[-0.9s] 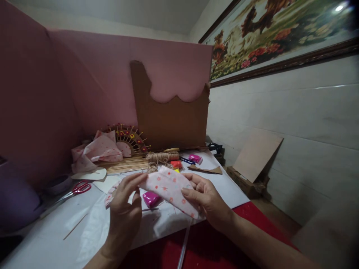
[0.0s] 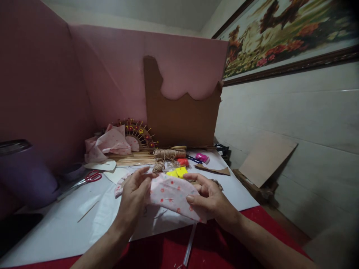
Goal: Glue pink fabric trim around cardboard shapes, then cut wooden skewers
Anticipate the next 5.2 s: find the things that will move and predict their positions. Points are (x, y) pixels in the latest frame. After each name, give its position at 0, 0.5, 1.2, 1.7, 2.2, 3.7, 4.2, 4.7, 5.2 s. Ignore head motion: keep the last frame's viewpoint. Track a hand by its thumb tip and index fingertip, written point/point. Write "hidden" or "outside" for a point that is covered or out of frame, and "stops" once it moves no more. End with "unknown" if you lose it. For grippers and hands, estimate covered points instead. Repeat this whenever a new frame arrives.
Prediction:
cardboard half-circle covered in pink dotted fabric: (175, 197) (177, 194) (182, 198) (175, 186) (168, 195) (177, 206) (182, 193) (180, 183) (179, 182)
left hand: (151, 176)/(150, 168) (153, 190)/(158, 173) (174, 199)/(187, 183) (165, 190)/(172, 177) (175, 191)/(184, 189) (182, 205)/(193, 205) (185, 203)/(189, 196) (174, 193)/(177, 191) (173, 185)/(174, 184)
right hand: (186, 196)/(185, 179) (189, 191)/(189, 175) (188, 195)/(187, 177) (204, 169)/(191, 175) (192, 185)/(187, 193) (185, 191)/(185, 195) (188, 185)/(191, 190) (188, 184)/(190, 188) (182, 192)/(180, 202)

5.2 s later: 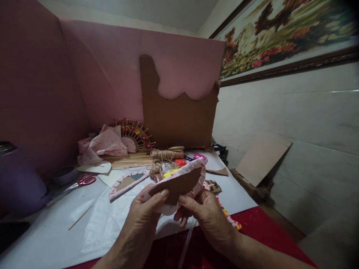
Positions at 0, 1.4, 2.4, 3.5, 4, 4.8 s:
cardboard half-circle covered in pink dotted fabric: (177, 185) (153, 178) (166, 188) (170, 194) stops
floral-patterned hot glue gun: (221, 207) (213, 194) (221, 184) (213, 191) (207, 191) (208, 191)
left hand: (171, 189)/(172, 187) (154, 178)/(149, 170) (165, 185)/(163, 183) (170, 190)/(171, 184) (171, 193)/(176, 187) (172, 195)/(176, 188)
right hand: (180, 196)/(178, 206) (219, 203)/(214, 191) (220, 189)/(215, 187) (207, 202)/(207, 232) (199, 205)/(207, 233) (201, 204)/(215, 233)

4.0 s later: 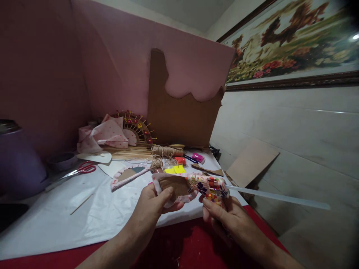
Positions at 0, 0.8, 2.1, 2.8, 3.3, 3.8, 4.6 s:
cardboard half-circle covered in pink dotted fabric: (176, 188) (175, 189) (176, 190) (172, 190) (169, 190) (166, 189) (165, 190)
floral-patterned hot glue gun: (210, 187) (211, 187) (209, 188) (203, 190) (199, 190) (196, 192) (191, 195)
left hand: (178, 186)/(181, 181) (178, 187)/(180, 182) (180, 188)/(180, 188) (181, 189)/(183, 185) (181, 189)/(183, 183) (180, 190)/(182, 183) (181, 200)/(187, 191)
right hand: (203, 198)/(207, 223) (203, 198)/(215, 223) (202, 198)/(212, 219) (197, 198)/(199, 216) (192, 201)/(195, 221) unknown

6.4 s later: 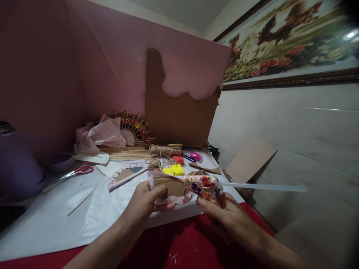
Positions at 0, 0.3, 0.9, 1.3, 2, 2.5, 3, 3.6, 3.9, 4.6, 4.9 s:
cardboard half-circle covered in pink dotted fabric: (170, 188) (171, 190) (170, 190) (172, 190) (150, 168) (165, 175) (184, 204) (183, 206) (181, 207) (185, 214) (185, 216)
floral-patterned hot glue gun: (204, 187) (200, 188) (199, 187) (201, 184) (197, 182) (196, 187) (197, 184) (199, 179) stops
left hand: (173, 187)/(173, 186) (174, 189)/(178, 183) (174, 187)/(178, 184) (173, 188)/(175, 185) (150, 171)/(142, 176) (163, 174)/(162, 172) (173, 193)/(179, 191) (175, 194)/(182, 191) (174, 195)/(180, 192) (178, 202)/(185, 197) (179, 201)/(185, 195)
right hand: (198, 198)/(201, 212) (194, 199)/(202, 215) (195, 197)/(203, 214) (197, 193)/(208, 217) (207, 194)/(202, 190) (202, 189)/(200, 184) (178, 185)/(186, 201) (183, 187)/(193, 204) (181, 191)/(195, 204) (179, 188)/(183, 203) (178, 192)/(193, 206)

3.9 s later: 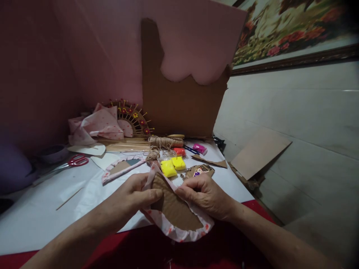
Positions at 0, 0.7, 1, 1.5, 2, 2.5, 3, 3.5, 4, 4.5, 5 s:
cardboard half-circle covered in pink dotted fabric: (176, 208) (180, 217) (180, 219) (181, 224) (184, 226) (186, 226) (186, 227) (184, 226) (185, 226) (184, 226) (184, 234)
left hand: (167, 194)/(175, 190) (172, 202)/(181, 196) (173, 202)/(182, 194) (172, 203)/(174, 202) (174, 206)/(183, 190) (177, 208)/(185, 198) (176, 206)/(178, 200) (176, 208)/(177, 204) (177, 205)/(177, 200) (178, 207)/(179, 202) (178, 217)/(178, 211)
right hand: (176, 189)/(194, 203) (174, 186)/(179, 201) (173, 189)/(191, 205) (171, 195)/(190, 208) (174, 181)/(179, 203) (173, 186)/(179, 207) (171, 187)/(182, 207) (170, 192)/(181, 208) (171, 191)/(182, 206) (174, 183)/(182, 204) (171, 191)/(187, 210)

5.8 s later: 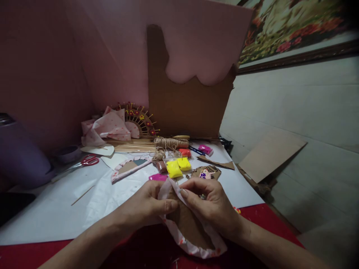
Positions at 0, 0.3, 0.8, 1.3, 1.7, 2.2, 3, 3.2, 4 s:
cardboard half-circle covered in pink dotted fabric: (188, 223) (188, 220) (187, 226) (186, 230) (187, 230) (187, 230) (187, 226) (186, 227) (183, 231)
left hand: (187, 206)/(189, 205) (186, 201)/(189, 199) (184, 206)/(191, 204) (182, 214)/(185, 216) (184, 213)/(184, 214) (185, 207)/(184, 211) (185, 208)/(181, 206) (184, 191)/(176, 189) (173, 188)/(175, 191)
right hand: (181, 191)/(176, 193) (183, 181)/(186, 194) (181, 187)/(189, 200) (180, 192)/(192, 202) (178, 194)/(190, 204) (178, 191)/(187, 203) (179, 189)/(182, 196) (177, 191)/(180, 198) (176, 197)/(180, 201)

